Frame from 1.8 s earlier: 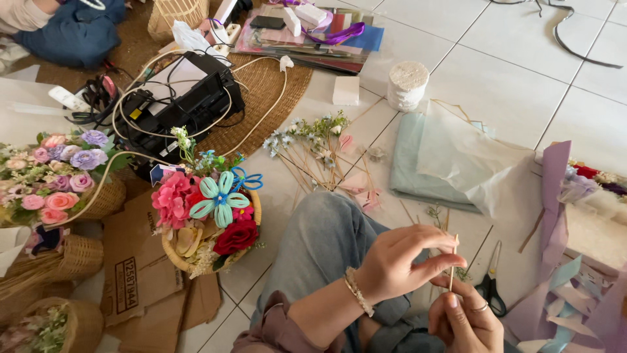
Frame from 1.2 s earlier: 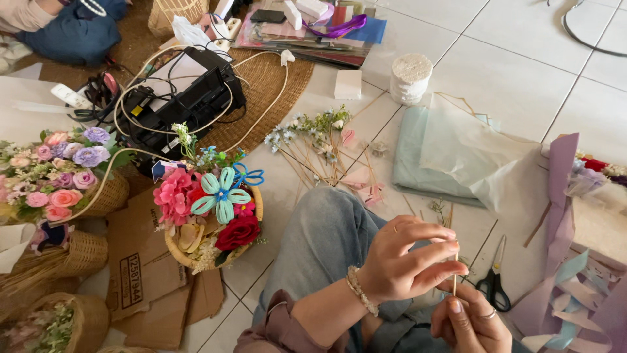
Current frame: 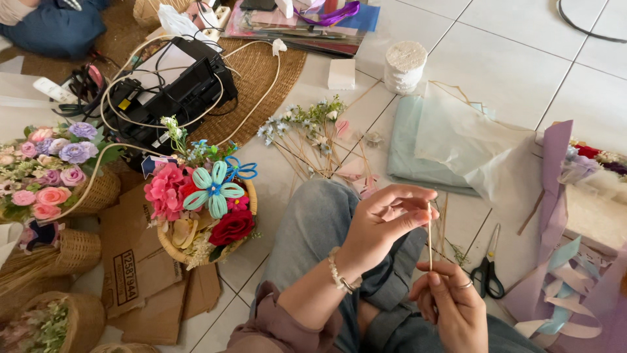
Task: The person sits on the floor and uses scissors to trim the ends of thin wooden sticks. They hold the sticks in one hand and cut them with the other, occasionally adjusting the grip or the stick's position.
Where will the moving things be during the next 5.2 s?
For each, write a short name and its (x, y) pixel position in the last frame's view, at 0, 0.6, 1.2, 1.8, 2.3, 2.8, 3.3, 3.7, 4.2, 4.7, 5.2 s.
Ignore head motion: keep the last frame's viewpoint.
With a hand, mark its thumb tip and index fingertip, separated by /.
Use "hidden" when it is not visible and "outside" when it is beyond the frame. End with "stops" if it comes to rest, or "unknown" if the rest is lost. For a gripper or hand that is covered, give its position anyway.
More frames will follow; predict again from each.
left hand: (427, 216)/(432, 197) (417, 218)/(420, 201) (423, 217)/(417, 207) (432, 221)/(427, 189) (423, 211)/(420, 189) (418, 213)/(414, 193) (419, 218)/(422, 203) (421, 217)/(423, 212) (410, 217)/(413, 219) (404, 226)/(405, 230) (412, 229)/(409, 229)
right hand: (434, 274)/(418, 266) (432, 279)/(414, 274) (426, 275)/(407, 270) (429, 273)/(411, 270) (428, 274)/(411, 278) (428, 274)/(422, 266) (432, 275)/(419, 268) (436, 274)/(429, 265) (432, 278)/(428, 270) (431, 285)/(423, 276) (439, 284)/(431, 275)

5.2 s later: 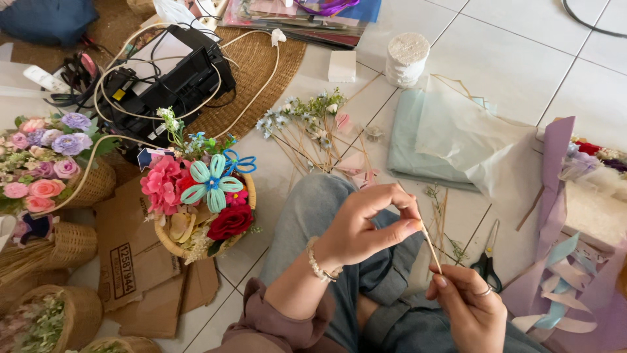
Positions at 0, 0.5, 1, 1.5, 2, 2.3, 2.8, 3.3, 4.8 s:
thin wooden stick: (433, 254) (421, 260) (431, 262) (427, 265) (427, 262) (438, 246) (405, 226) (373, 215) (417, 245)
black-handled scissors: (488, 258) (488, 258) (488, 258) (488, 258) (488, 258) (488, 258) (486, 256) (488, 257) (517, 255)
left hand: (417, 223)/(414, 223) (410, 233)/(409, 233) (435, 248)/(431, 209) (419, 215)/(430, 216) (418, 211)/(419, 212) (445, 224)/(447, 193) (408, 200)/(399, 166) (381, 194)/(369, 169) (442, 215)/(447, 198)
right hand: (440, 278)/(432, 269) (429, 297)/(416, 286) (434, 287)/(420, 280) (430, 292)/(417, 288) (430, 280)/(418, 281) (434, 260)/(426, 261) (460, 260)/(485, 262) (476, 276)/(495, 275) (476, 266)/(499, 254)

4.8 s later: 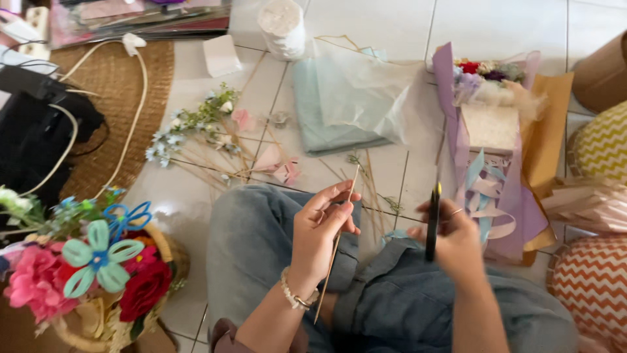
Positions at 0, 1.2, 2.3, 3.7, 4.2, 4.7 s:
thin wooden stick: (336, 245) (336, 227) (344, 229) (357, 179) (356, 188) (356, 191)
black-handled scissors: (434, 206) outside outside (400, 137) (399, 133) (396, 132)
left hand: (350, 204)/(350, 184) (338, 188)/(332, 169) (342, 188)/(336, 164) (376, 155)/(375, 147) stops
right hand: (403, 232)/(419, 211) outside outside/(468, 343) (409, 191)/(414, 184) (406, 178)/(419, 182) (405, 172)/(417, 186)

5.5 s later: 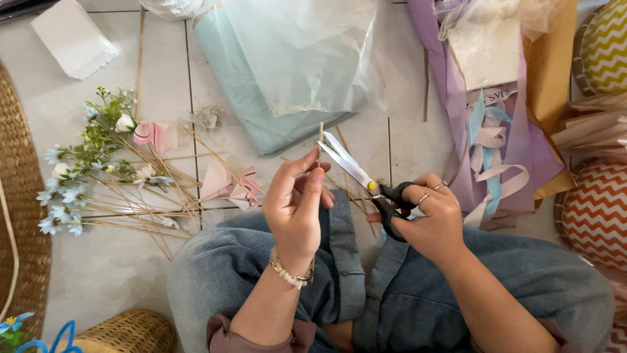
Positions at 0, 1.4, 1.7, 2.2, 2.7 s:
thin wooden stick: (319, 191) (319, 197) (315, 179) (315, 160) (309, 158)
left hand: (316, 169)/(315, 151) (319, 165)/(317, 148) (317, 160)/(314, 144) (316, 155)/(321, 145) (314, 151)/(311, 138)
right hand: (385, 204)/(400, 206) (404, 187)/(413, 208) (397, 192)/(410, 212) (384, 206)/(403, 212) (368, 206)/(394, 206)

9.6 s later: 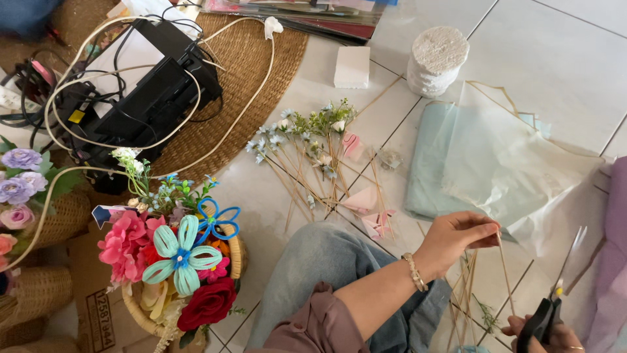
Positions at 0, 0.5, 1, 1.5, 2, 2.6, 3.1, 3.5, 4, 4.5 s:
thin wooden stick: (506, 278) (507, 280) (506, 275) (506, 277) (503, 278) (488, 287) (496, 274) stops
black-handled scissors: (555, 294) (552, 292) (549, 293) (552, 292) (553, 292) (541, 298) (538, 297) stops
right hand: (514, 315)/(521, 321) (513, 318)/(517, 321) (515, 321)/(522, 321) (515, 317)/(520, 319) (507, 320)/(521, 321) (502, 320)/(513, 320) stops

